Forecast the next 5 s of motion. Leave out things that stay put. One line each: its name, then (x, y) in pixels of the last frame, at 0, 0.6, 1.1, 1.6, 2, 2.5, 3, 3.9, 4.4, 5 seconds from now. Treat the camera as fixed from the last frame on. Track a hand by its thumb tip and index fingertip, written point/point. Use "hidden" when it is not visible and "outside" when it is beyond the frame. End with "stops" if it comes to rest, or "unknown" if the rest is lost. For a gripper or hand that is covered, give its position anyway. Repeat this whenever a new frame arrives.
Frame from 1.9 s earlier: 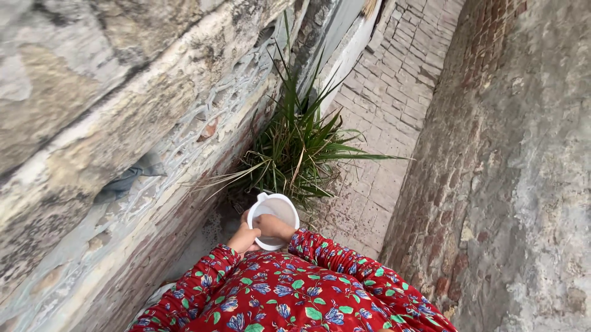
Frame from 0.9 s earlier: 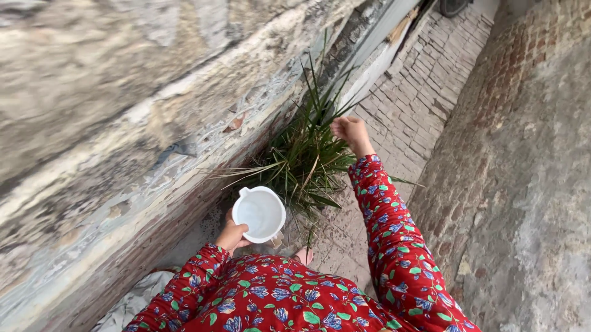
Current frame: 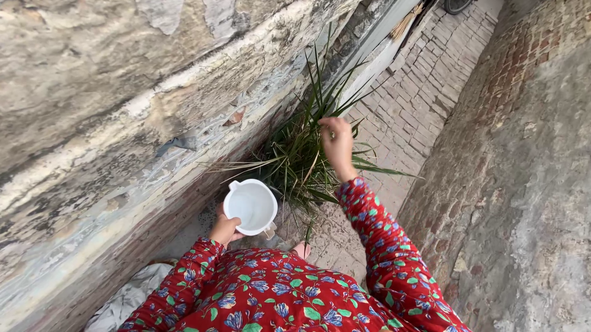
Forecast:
white plastic jug: (250, 207) (255, 217) (259, 205) (238, 201) (221, 194) (229, 198) (256, 217) (255, 215) (250, 214) (246, 217)
left hand: (239, 221)/(226, 201) (241, 228)/(231, 206) (248, 218)/(238, 199) (229, 218)/(216, 198) (214, 213)/(205, 199) (221, 214)/(215, 201) (243, 229)/(235, 213) (244, 227)/(238, 216) (238, 227)/(227, 208) (234, 230)/(223, 209)
right hand: (325, 128)/(320, 123) (238, 208)/(236, 210) (270, 169)/(274, 173) (316, 89)/(308, 86) (318, 99)/(312, 101) (320, 99)/(316, 94) (247, 219)/(244, 214) (332, 130)/(335, 136) (348, 132)/(349, 135) (344, 140)/(337, 143)

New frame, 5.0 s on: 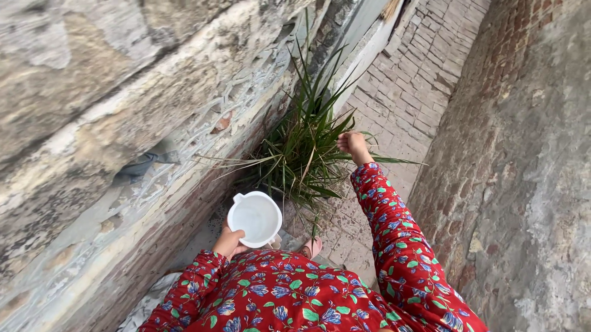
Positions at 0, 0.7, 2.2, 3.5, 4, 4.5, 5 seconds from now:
white plastic jug: (255, 219) (255, 220) (313, 194) (314, 193) (332, 199) stops
left hand: (243, 234)/(231, 214) (244, 233)/(234, 216) (298, 199)/(277, 203) (311, 207)/(319, 201) (318, 136)/(319, 138) (296, 149)/(295, 149) (294, 153)/(295, 152)
right hand: (346, 133)/(340, 137) (336, 120)/(329, 123) (320, 212)/(320, 200) (322, 209)/(325, 197) (336, 216)/(340, 207) stops

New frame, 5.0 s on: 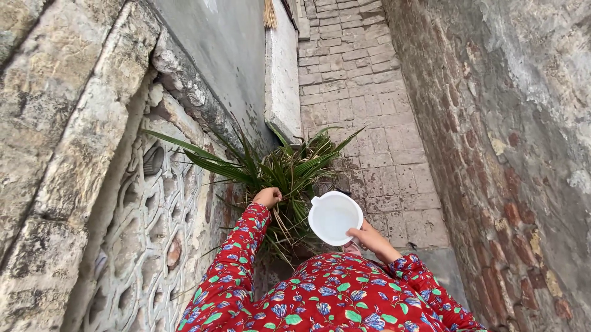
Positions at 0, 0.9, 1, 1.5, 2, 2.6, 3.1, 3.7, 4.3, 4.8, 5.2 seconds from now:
white plastic jug: (335, 219) (332, 219) (331, 219) (327, 221) (326, 225) (327, 224) (326, 222) (325, 223) (320, 226) (321, 217) (321, 216)
left hand: (280, 200)/(280, 198) (277, 174)/(278, 174) (274, 171)/(275, 171) (267, 169)/(268, 169) (269, 181)/(269, 178) (267, 190)/(269, 188) (275, 190)/(269, 181) (273, 194)/(265, 182) (339, 237)/(333, 224) (334, 235)/(329, 220) (332, 204)/(326, 212)
right hand: (348, 233)/(351, 218) (344, 233)/(346, 218) (344, 233)/(346, 218) (340, 235)/(341, 220) (339, 238)/(342, 221) (340, 236)/(341, 221) (340, 235)/(341, 219) (339, 235)/(340, 218) (336, 237)/(335, 221) (336, 230)/(334, 214) (335, 227)/(333, 214)

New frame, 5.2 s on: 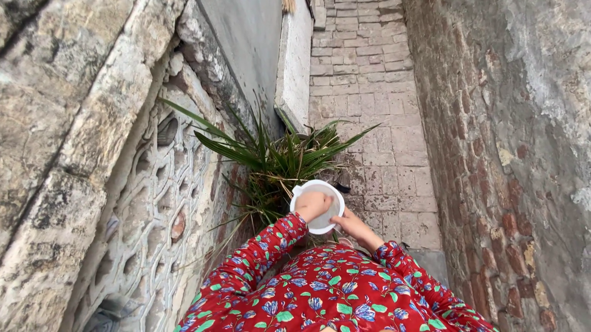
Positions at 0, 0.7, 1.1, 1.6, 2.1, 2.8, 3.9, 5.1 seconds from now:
white plastic jug: (318, 207) (305, 186) (296, 182) (303, 180) (302, 187) (295, 195) (302, 198) (309, 191)
left hand: (330, 197)/(323, 205) (304, 203)/(297, 201) (305, 197)/(309, 196) (308, 198)/(312, 196) (305, 204)/(309, 202) (299, 211)/(301, 208) (304, 216)/(305, 212) (310, 209)/(310, 202)
right hand: (331, 220)/(330, 207) (317, 200)/(314, 191) (310, 197)/(313, 185) (296, 175)/(288, 174) (287, 182)/(286, 184) (282, 193)/(280, 192) (301, 209)/(295, 205) (305, 187)/(296, 184)

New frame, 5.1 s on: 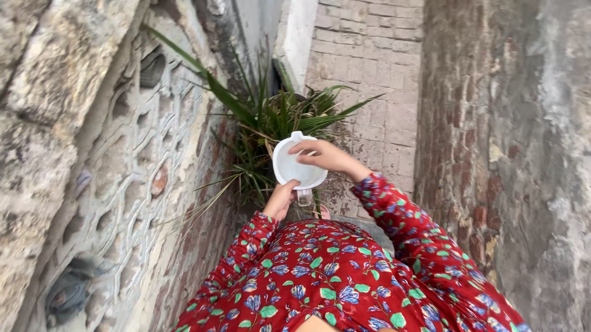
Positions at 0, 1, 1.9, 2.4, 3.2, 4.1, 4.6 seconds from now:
white plastic jug: (300, 163) (332, 132) (316, 168) (305, 180) (297, 172) (305, 173) (294, 171)
left hand: (298, 182)/(299, 175) (324, 147)/(315, 138) (312, 180)/(305, 173) (300, 194)/(294, 191) (296, 185)/(294, 186) (299, 186)/(295, 180) (292, 184)/(288, 179)
right hand: (299, 160)/(291, 154) (380, 155)/(380, 152) (313, 145)/(314, 144) (300, 72)/(297, 75) (302, 76)/(297, 75) (295, 164)/(289, 166) (293, 141)/(295, 142)

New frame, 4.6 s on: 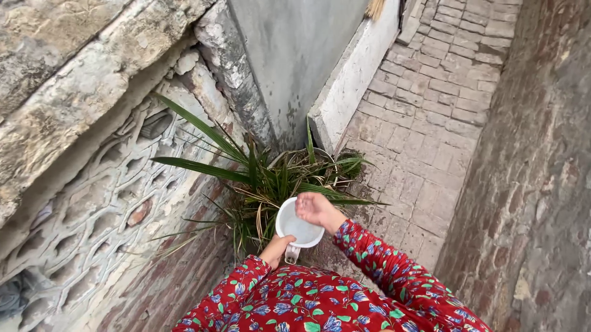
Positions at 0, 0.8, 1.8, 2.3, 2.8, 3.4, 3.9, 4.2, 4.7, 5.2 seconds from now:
white plastic jug: (300, 223) (285, 241) (290, 240) (299, 231) (312, 236) (303, 234) (284, 234) (283, 233) (288, 234) (297, 230)
left hand: (294, 238)/(293, 228) (282, 258)/(283, 254) (287, 258)/(283, 250) (296, 248)/(291, 238) (304, 251)/(302, 241) (298, 252)/(294, 244) (282, 252)/(275, 243) (281, 251)/(274, 244) (285, 251)/(276, 244) (293, 247)/(284, 237)
right hand: (303, 194)/(303, 196) (319, 100)/(311, 100) (315, 106)/(313, 106) (294, 195)/(291, 202) (303, 226)/(298, 226) (311, 132)/(309, 133) (282, 131)/(282, 137) (289, 128)/(287, 134) (304, 125)/(301, 120) (286, 196)/(284, 199)

